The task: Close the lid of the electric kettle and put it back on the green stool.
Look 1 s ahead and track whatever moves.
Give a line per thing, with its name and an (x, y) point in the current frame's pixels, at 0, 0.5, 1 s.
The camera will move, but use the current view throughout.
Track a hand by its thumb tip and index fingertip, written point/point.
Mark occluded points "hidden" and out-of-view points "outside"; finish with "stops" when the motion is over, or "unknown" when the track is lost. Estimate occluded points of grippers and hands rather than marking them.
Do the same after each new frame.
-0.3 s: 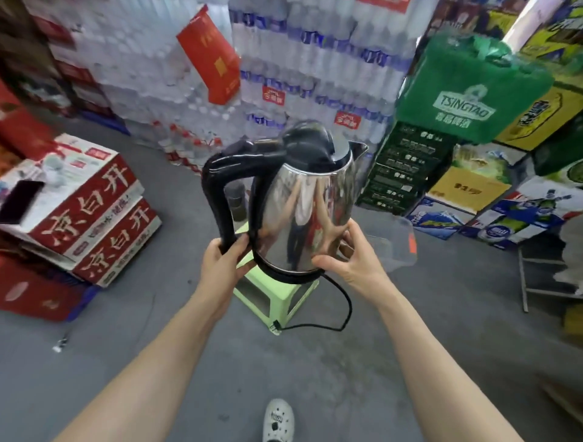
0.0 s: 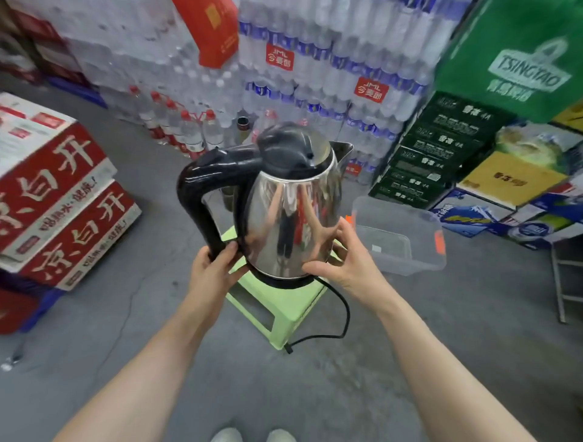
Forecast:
stainless steel electric kettle with black handle and corded base: (287, 210) (275, 215) (281, 221)
right hand: (302, 269)/(323, 234) (289, 259)/(300, 226) (287, 267)/(305, 231)

